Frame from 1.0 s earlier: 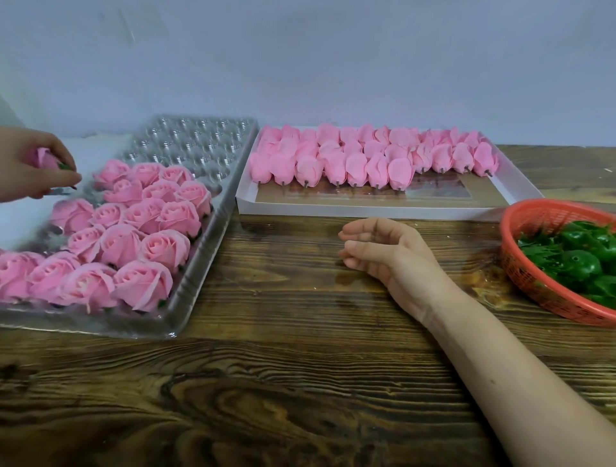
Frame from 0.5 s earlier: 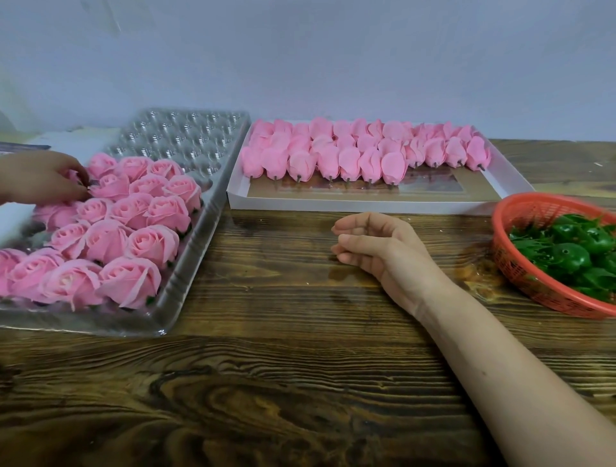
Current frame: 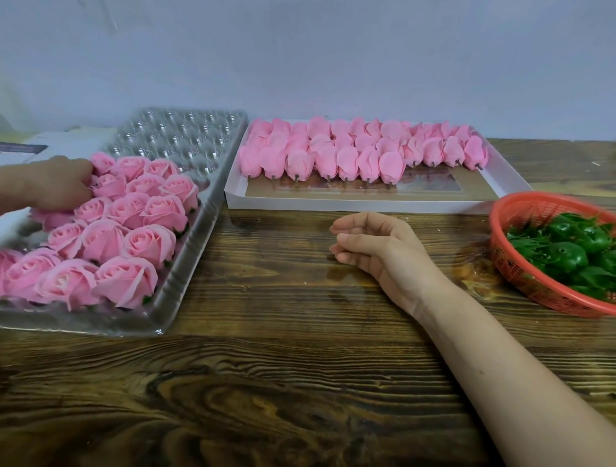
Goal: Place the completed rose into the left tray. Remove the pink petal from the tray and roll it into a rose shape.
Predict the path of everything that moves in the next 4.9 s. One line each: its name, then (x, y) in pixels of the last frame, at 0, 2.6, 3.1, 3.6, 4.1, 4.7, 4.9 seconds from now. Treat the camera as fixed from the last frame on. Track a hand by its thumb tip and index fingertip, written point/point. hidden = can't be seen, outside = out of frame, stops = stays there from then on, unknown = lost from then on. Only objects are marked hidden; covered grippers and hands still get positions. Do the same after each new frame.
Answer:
right hand: (336, 242)/(332, 228) (337, 240)/(333, 231) (337, 239)/(333, 231) (350, 230)/(348, 224) (378, 214)/(380, 213) (413, 164)/(414, 167) (406, 159)/(417, 160)

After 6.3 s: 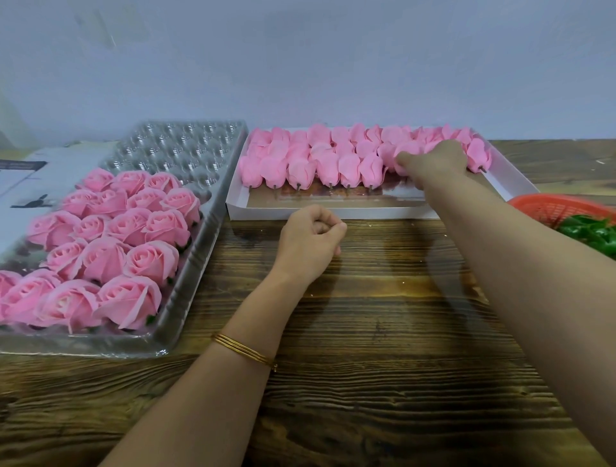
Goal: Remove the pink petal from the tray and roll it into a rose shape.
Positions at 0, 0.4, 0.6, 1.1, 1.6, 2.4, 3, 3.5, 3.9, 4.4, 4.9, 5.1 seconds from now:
pink petal rosebud: (406, 157) (411, 157) (390, 176) (345, 214) (343, 222) (355, 229) (355, 236) (339, 218) (345, 221) (339, 223) (348, 227) (348, 227)
left hand: (342, 226)/(342, 228) (341, 226)/(342, 228) (345, 216)/(344, 223) (378, 225)/(373, 225) (379, 231)/(383, 232) (381, 241)/(382, 238) (388, 250)/(375, 245) (369, 219)/(374, 229) (376, 225)/(371, 225) (383, 223)/(373, 227) (378, 235)/(381, 228) (380, 235)/(382, 232)
right hand: (401, 154)/(418, 161) (403, 163)/(415, 183) (379, 184)/(387, 195) (341, 230)/(340, 232) (343, 244)/(369, 221) (374, 216)/(371, 219) (355, 229)/(358, 227) (347, 267)/(353, 230) (331, 259)/(347, 239) (332, 262)/(336, 226) (338, 262)/(337, 233) (333, 264)/(338, 227)

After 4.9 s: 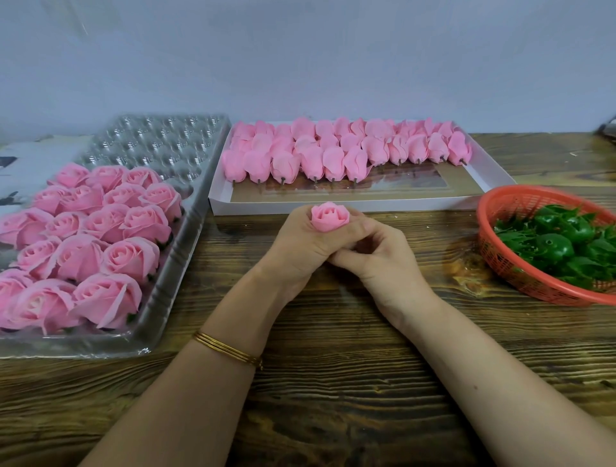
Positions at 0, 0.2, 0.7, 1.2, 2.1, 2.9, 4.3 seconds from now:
pink petal rosebud: (329, 219) (330, 219) (330, 220) (338, 232) (315, 213) (327, 217) (326, 216)
left hand: (362, 227)/(364, 220) (364, 228)/(365, 224) (362, 224)/(356, 229) (371, 240)/(369, 228) (355, 211)/(347, 220) (363, 218)/(360, 221) (362, 214)/(361, 228)
right hand: (322, 255)/(321, 226) (318, 257)/(322, 220) (349, 252)/(339, 220) (337, 227)/(340, 222) (326, 256)/(329, 231) (323, 256)/(324, 231) (321, 254)/(329, 239)

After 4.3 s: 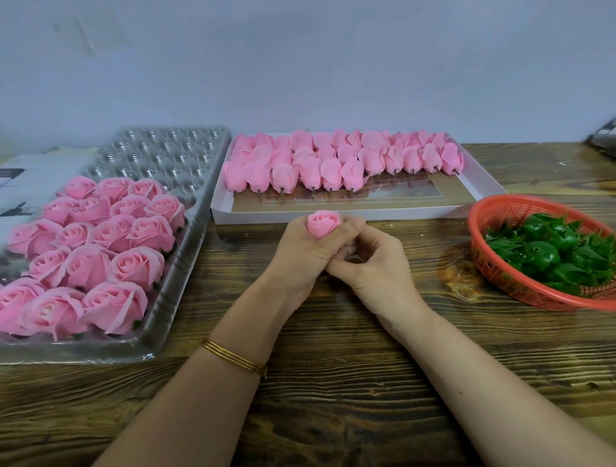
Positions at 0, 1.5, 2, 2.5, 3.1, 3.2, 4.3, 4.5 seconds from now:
pink petal rosebud: (323, 225) (332, 239) (335, 241) (313, 222) (320, 223) (318, 223) (323, 224) (324, 224)
left hand: (357, 224)/(357, 237) (365, 241)/(364, 241) (367, 242)/(366, 235) (348, 212)/(338, 232) (355, 217)/(348, 232) (356, 216)/(346, 229) (360, 224)/(357, 233) (358, 223)/(358, 230)
right hand: (319, 262)/(326, 248) (333, 231)/(340, 228) (330, 235)/(337, 231) (346, 246)/(339, 235) (314, 258)/(327, 246) (314, 258)/(324, 246) (320, 258)/(326, 253) (320, 263)/(323, 250)

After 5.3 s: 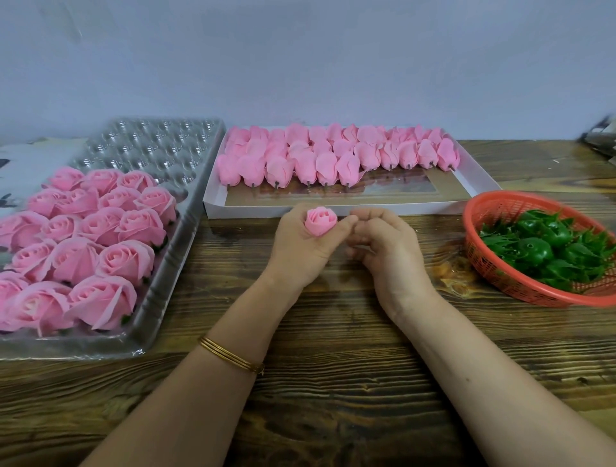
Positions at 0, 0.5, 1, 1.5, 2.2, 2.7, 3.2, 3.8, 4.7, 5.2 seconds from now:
pink petal rosebud: (321, 221) (331, 235) (327, 236) (310, 218) (315, 219) (316, 219) (318, 219) (329, 232) (320, 224) (309, 218)
left hand: (353, 220)/(338, 229) (361, 238)/(359, 236) (365, 234)/(368, 234) (344, 205)/(338, 222) (353, 210)/(348, 224) (350, 209)/(343, 226) (350, 213)/(349, 230) (362, 224)/(344, 243) (349, 214)/(342, 240) (348, 202)/(336, 220)
right hand: (347, 230)/(344, 218) (331, 224)/(334, 225) (322, 232)/(330, 225) (340, 243)/(332, 230) (317, 256)/(323, 244) (309, 257)/(322, 241) (324, 254)/(328, 242) (332, 223)/(338, 225) (348, 214)/(341, 228) (306, 257)/(325, 240)

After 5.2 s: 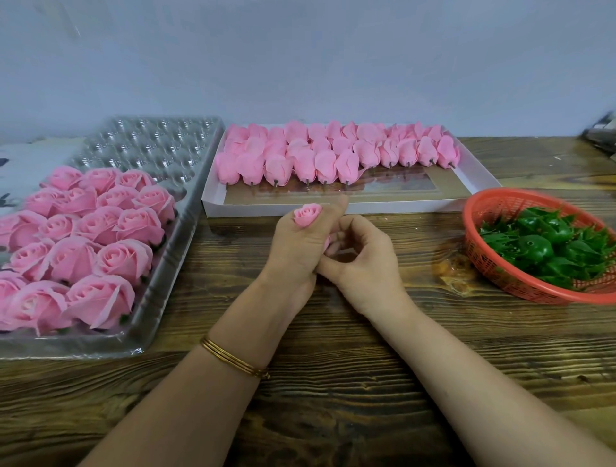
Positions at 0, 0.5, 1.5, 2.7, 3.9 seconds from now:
pink petal rosebud: (307, 217) (313, 218) (309, 216) (311, 212) (329, 230)
left hand: (346, 200)/(334, 218) (352, 202)/(347, 216) (342, 204)/(348, 218) (348, 201)/(352, 218) (356, 228)/(355, 231)
right hand: (305, 256)/(323, 238) (316, 252)/(315, 239) (309, 251)/(316, 236) (312, 248)/(312, 240) (333, 219)/(334, 224)

